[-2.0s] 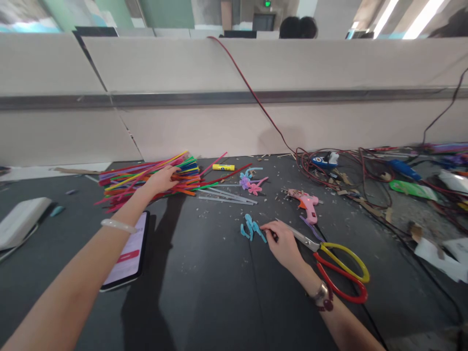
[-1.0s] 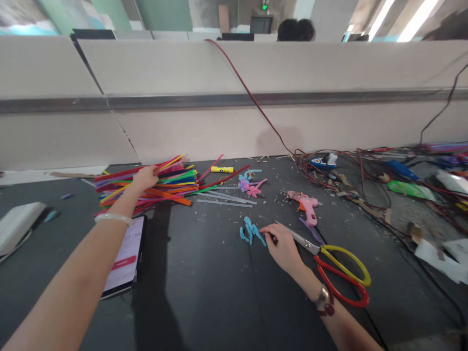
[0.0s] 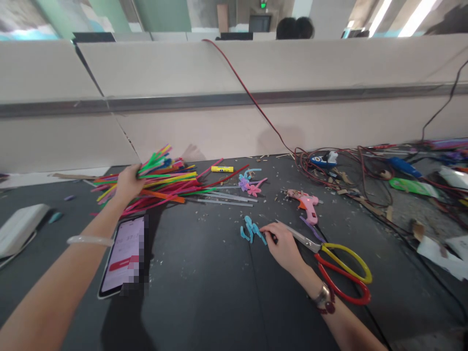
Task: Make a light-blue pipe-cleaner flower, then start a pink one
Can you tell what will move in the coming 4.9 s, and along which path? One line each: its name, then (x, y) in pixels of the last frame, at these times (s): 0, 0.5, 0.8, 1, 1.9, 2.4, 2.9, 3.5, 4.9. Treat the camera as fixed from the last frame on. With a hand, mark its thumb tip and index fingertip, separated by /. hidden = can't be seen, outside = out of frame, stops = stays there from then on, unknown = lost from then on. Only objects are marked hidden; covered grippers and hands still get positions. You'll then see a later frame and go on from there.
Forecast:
bundle of multicolored pipe cleaners: (143, 178) (149, 184) (150, 184) (149, 184) (152, 187) stops
long light-blue pipe cleaner: hidden hidden hidden hidden hidden hidden (133, 274) (204, 310) (240, 314)
left hand: (148, 178)/(146, 168) (177, 184)/(183, 183) (179, 185)/(184, 180) (182, 184)/(185, 181) unknown
right hand: (268, 233)/(260, 234) (268, 233)/(260, 234) (268, 233)/(260, 234) (268, 233)/(260, 234) (268, 233)/(260, 233) (268, 233)/(260, 233) (280, 232)/(274, 219) (259, 249)/(250, 247) (249, 253)/(249, 253)

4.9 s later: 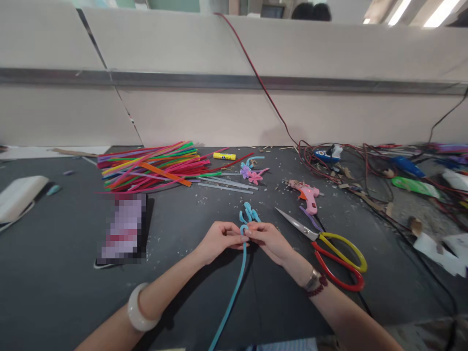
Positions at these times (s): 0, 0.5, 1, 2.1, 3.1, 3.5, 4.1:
long light-blue pipe cleaner: (235, 290) (234, 287) (236, 290) (233, 284) (229, 279) (242, 280) (212, 274)
left hand: (248, 239)/(243, 238) (248, 245)/(242, 244) (248, 251)/(245, 250) (250, 243)/(244, 243) (248, 240)/(247, 236) (247, 240)/(251, 245) (250, 238)/(251, 245)
right hand: (246, 234)/(247, 234) (249, 235)/(246, 238) (247, 241)/(242, 241) (247, 234)/(246, 237) (251, 228)/(249, 232) (249, 227)/(249, 234) (255, 227)/(253, 234)

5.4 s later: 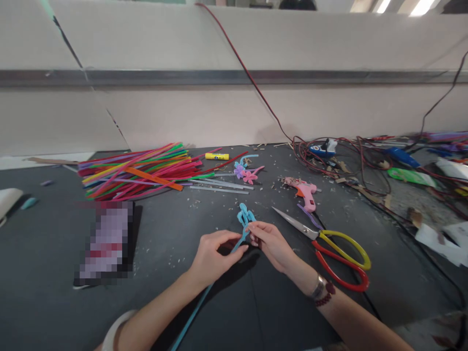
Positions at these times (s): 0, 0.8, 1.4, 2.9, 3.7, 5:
long light-blue pipe cleaner: (208, 291) (198, 292) (205, 289) (222, 292) (231, 196) (213, 202)
left hand: (245, 246)/(246, 242) (241, 245)/(244, 240) (241, 240)/(243, 248) (244, 243)/(248, 254) (239, 237)/(239, 236) (237, 231)/(235, 233)
right hand: (250, 227)/(247, 234) (250, 226)/(247, 236) (250, 228)/(247, 237) (246, 235)/(245, 243) (245, 241)/(243, 248) (241, 243)/(242, 249)

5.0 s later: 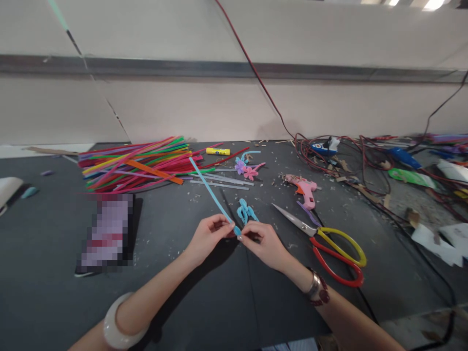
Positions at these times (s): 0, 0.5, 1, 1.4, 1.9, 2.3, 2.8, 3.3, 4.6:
long light-blue pipe cleaner: (214, 197) (223, 190) (227, 196) (236, 208) (238, 210) (240, 212) (235, 223) (252, 260) (224, 280)
left hand: (236, 225)/(234, 228) (239, 231)/(235, 233) (231, 230)/(240, 225) (236, 239)/(247, 231) (237, 243)/(248, 239) (239, 240)/(243, 241) (216, 212)/(221, 214) (221, 211)/(223, 213) (239, 239)/(242, 239)
right hand: (240, 237)/(240, 243) (237, 237)/(236, 241) (240, 238)/(238, 238) (242, 237)/(241, 237) (243, 239)/(246, 236) (240, 240)/(242, 233) (241, 227)/(232, 223) (230, 222)/(220, 231) (236, 223)/(232, 228)

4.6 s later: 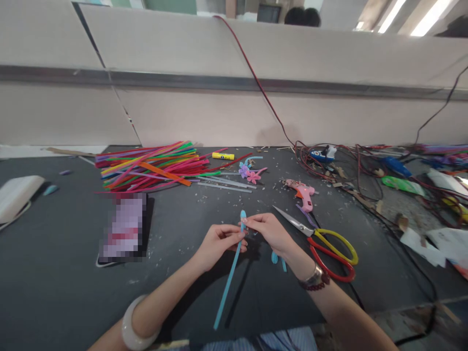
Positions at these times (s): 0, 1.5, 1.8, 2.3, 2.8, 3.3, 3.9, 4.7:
long light-blue pipe cleaner: (232, 270) (236, 259) (234, 254) (229, 254) (233, 247) (232, 253) stops
scissors with red and yellow handles: (317, 240) (317, 240) (317, 239) (310, 247) (299, 258) (286, 272) (286, 272) hidden
left hand: (245, 235)/(247, 236) (244, 236)/(245, 238) (243, 233)/(245, 231) (241, 232)/(242, 231) (242, 236)/(240, 228) (245, 240)/(239, 238) stops
right hand: (243, 221)/(239, 226) (271, 221)/(263, 220) (332, 257)/(326, 243) unknown

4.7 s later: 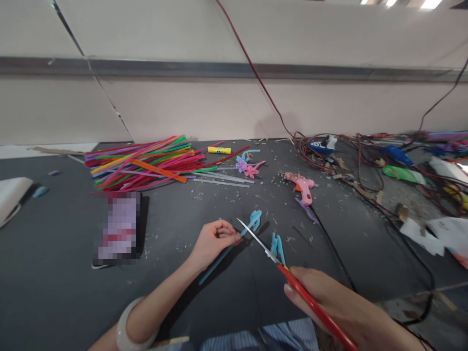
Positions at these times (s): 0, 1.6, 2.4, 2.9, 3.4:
long light-blue pipe cleaner: (227, 251) (226, 251) (182, 211) stops
left hand: (241, 237)/(234, 235) (241, 239)/(235, 237) (238, 222)/(239, 218) (242, 222)/(246, 222) (244, 220)/(248, 225)

